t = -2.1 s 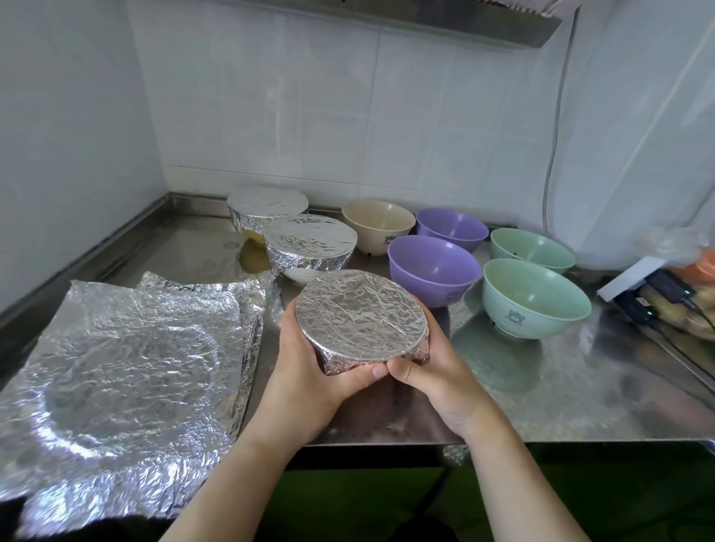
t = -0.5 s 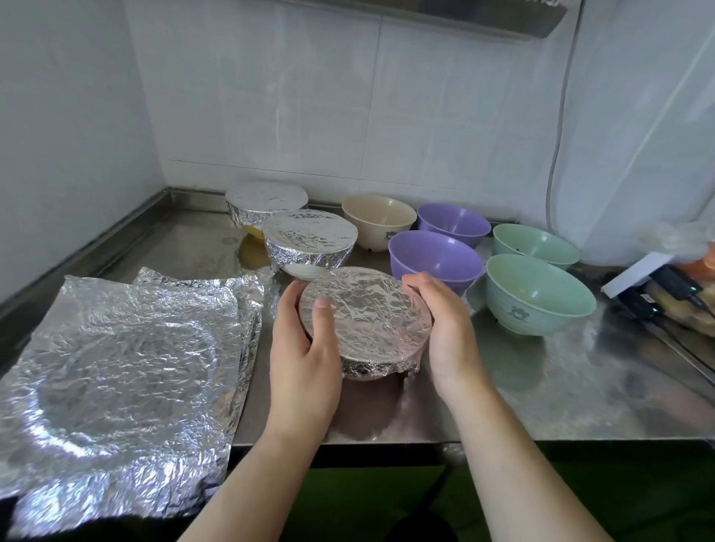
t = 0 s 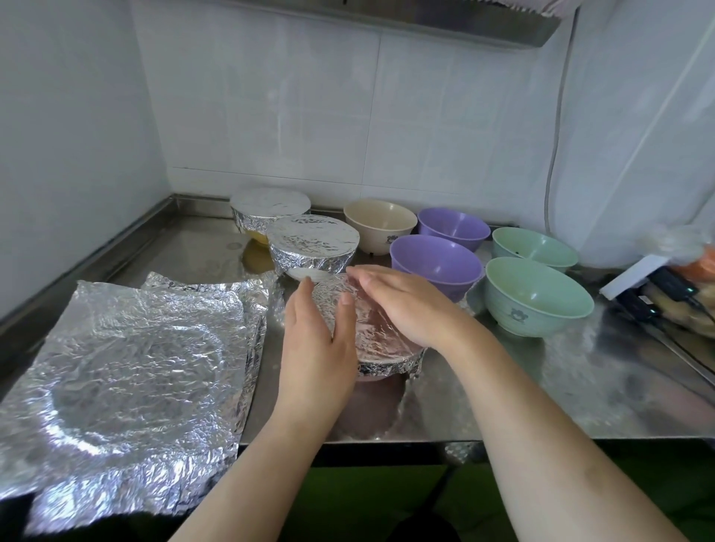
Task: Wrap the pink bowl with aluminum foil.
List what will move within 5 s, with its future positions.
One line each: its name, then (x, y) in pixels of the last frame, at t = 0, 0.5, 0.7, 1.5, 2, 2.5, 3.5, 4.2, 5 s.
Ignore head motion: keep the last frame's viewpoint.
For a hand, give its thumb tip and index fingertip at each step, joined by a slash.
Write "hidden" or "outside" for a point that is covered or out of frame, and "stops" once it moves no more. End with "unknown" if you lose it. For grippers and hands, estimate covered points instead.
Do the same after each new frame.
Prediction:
left hand: (345, 296)/(312, 274) (350, 283)/(346, 283) (336, 280)/(337, 273) (317, 271)/(326, 302) (343, 273)/(344, 295) (340, 274)/(362, 274) (315, 277)/(333, 273) (400, 361)/(328, 281) (404, 378)/(334, 290)
right hand: (361, 269)/(346, 265) (362, 271)/(341, 273) (361, 261)/(342, 269) (396, 259)/(383, 284) (392, 280)/(375, 285) (398, 286)/(372, 280) (415, 282)/(400, 276) (388, 343)/(390, 296) (385, 378)/(398, 304)

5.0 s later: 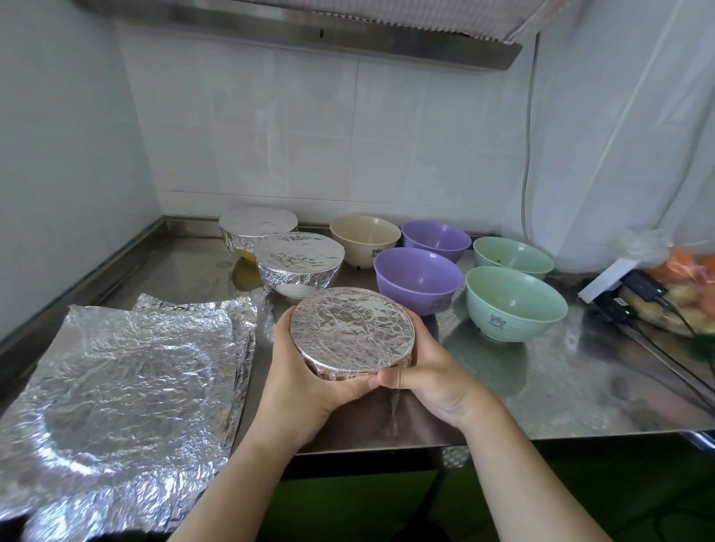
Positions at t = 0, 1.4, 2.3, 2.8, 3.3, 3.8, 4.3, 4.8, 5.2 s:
left hand: (385, 386)/(317, 305) (380, 389)/(319, 305) (376, 389)/(305, 308) (299, 313)/(292, 296) (282, 319)/(295, 301) (293, 323)/(289, 302) (292, 323)/(291, 308) (353, 340)/(294, 316) (384, 388)/(314, 315)
right hand: (369, 387)/(381, 315) (370, 405)/(378, 317) (374, 398)/(380, 316) (407, 309)/(383, 301) (407, 315)/(386, 306) (417, 313)/(387, 303) (432, 312)/(398, 305) (409, 309)/(397, 304) (411, 324)/(402, 305)

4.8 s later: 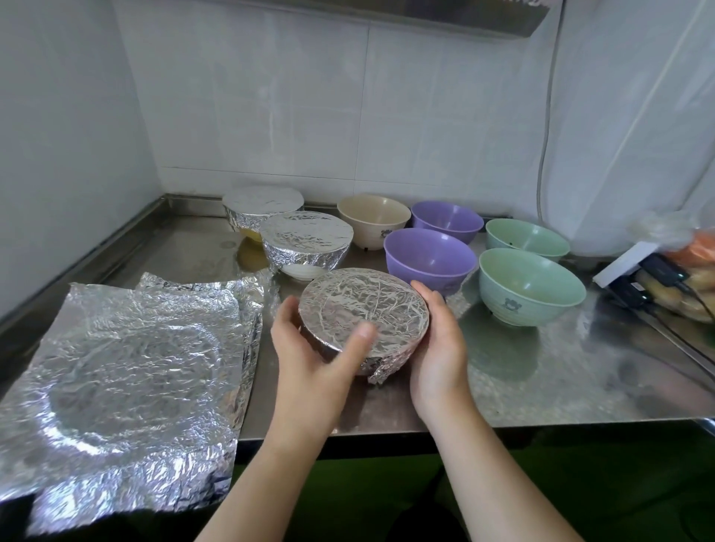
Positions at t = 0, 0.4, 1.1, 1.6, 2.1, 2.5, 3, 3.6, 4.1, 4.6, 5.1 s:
left hand: (367, 321)/(303, 296) (397, 371)/(325, 295) (389, 381)/(315, 294) (389, 380)/(307, 288) (388, 380)/(308, 288) (390, 382)/(315, 297) (397, 383)/(317, 294) (388, 382)/(317, 295) (398, 381)/(313, 295) (308, 333)/(300, 293) (307, 306)/(320, 280)
right hand: (423, 291)/(409, 285) (425, 306)/(415, 287) (428, 315)/(413, 290) (388, 353)/(402, 296) (411, 382)/(399, 323) (395, 374)/(400, 324) (384, 384)/(399, 316) (370, 373)/(406, 307) (393, 373)/(406, 312) (440, 299)/(423, 289) (434, 298)/(411, 285)

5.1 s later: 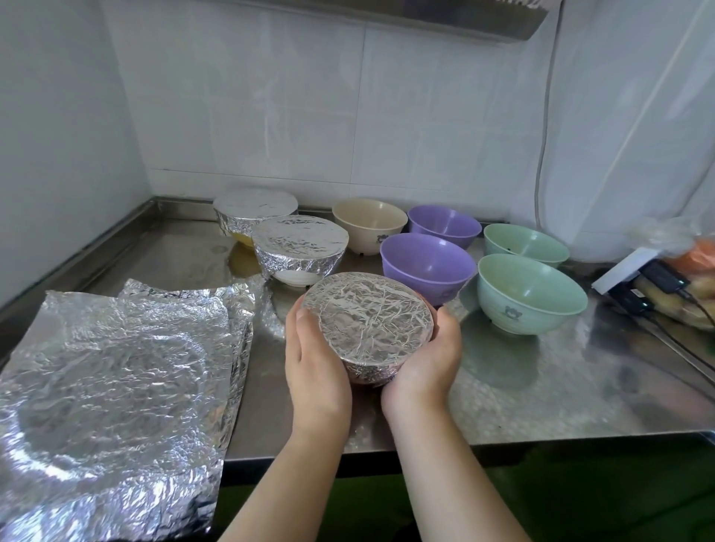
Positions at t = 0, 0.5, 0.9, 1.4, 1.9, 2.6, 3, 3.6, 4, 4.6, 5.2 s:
foil-covered pink bowl: (368, 329) (368, 328) (370, 334) (367, 334) (368, 335) (370, 338) (370, 338) (370, 345) (368, 342) (357, 338) (364, 319)
left hand: (299, 316)/(314, 288) (300, 303)/(293, 284) (296, 289)/(305, 277) (302, 301)/(310, 278) (299, 317)/(314, 287) (297, 316)/(331, 295) (300, 306)/(327, 288) (299, 323)/(310, 304) (295, 323)/(302, 300) (293, 320)/(292, 302) (278, 290)/(291, 280)
right hand: (433, 306)/(409, 292) (453, 301)/(420, 303) (434, 296)/(413, 293) (426, 286)/(398, 283) (439, 300)/(405, 289) (432, 293)/(406, 293) (431, 297)/(405, 294) (435, 301)/(404, 300) (447, 291)/(405, 294) (429, 293)/(393, 292) (433, 283)/(412, 275)

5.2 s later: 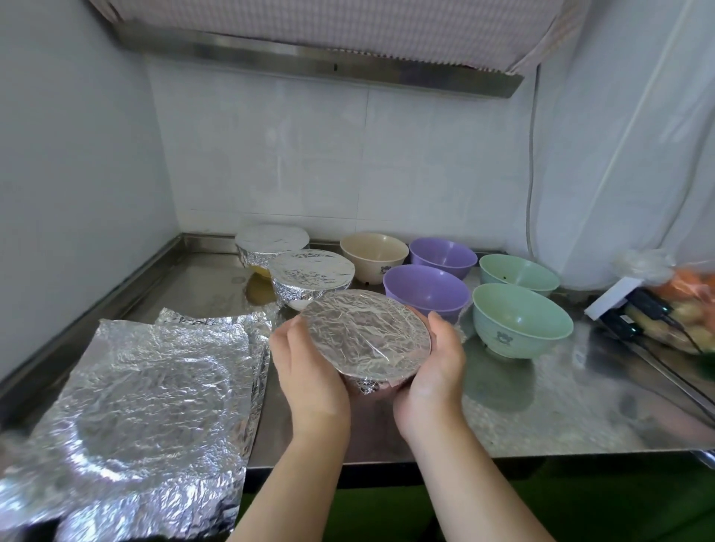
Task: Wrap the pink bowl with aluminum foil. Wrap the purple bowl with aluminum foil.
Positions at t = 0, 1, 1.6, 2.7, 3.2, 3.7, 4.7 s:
foil-covered pink bowl: (366, 343) (354, 367) (354, 367) (344, 329) (208, 272) (192, 256) (187, 257)
left hand: (295, 319)/(305, 310) (297, 351)/(297, 330) (304, 336)/(292, 306) (275, 312)/(300, 314) (111, 254)/(127, 257) (133, 242)/(152, 243) (147, 233)/(161, 233)
right hand: (426, 313)/(410, 304) (407, 335)/(387, 329) (397, 304)/(377, 291) (414, 293)/(373, 294) (265, 237)/(247, 245) (226, 227)/(208, 235) (217, 233)/(203, 242)

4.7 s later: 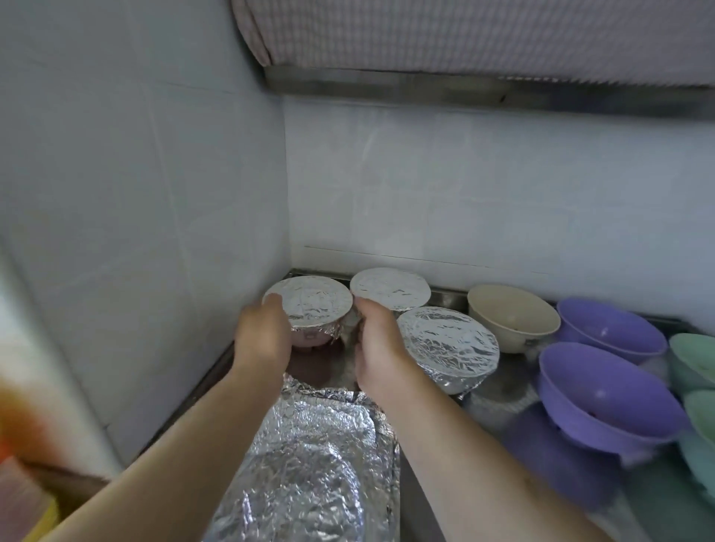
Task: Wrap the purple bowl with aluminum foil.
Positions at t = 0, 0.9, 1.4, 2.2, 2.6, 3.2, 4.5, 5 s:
purple bowl: (609, 398) (619, 404) (583, 437) (546, 511) (546, 511) (546, 511) hidden hidden
aluminum foil sheet: (293, 492) (293, 492) (293, 492) (293, 492) (285, 518) (285, 508) (506, 483) (529, 500)
left hand: (281, 297)/(291, 293) (594, 401)/(588, 416) (551, 429)/(543, 407) (414, 511)/(410, 469) (274, 466)/(276, 421) (214, 420)/(207, 453) (442, 407)/(435, 454) (529, 436)/(529, 399)
right hand: (348, 296)/(332, 304) (666, 426)/(653, 433) (652, 478)/(644, 482) (657, 503)/(665, 480) (383, 494)/(379, 465) (347, 450)/(367, 391) (602, 427)/(613, 467) (611, 425)/(604, 388)

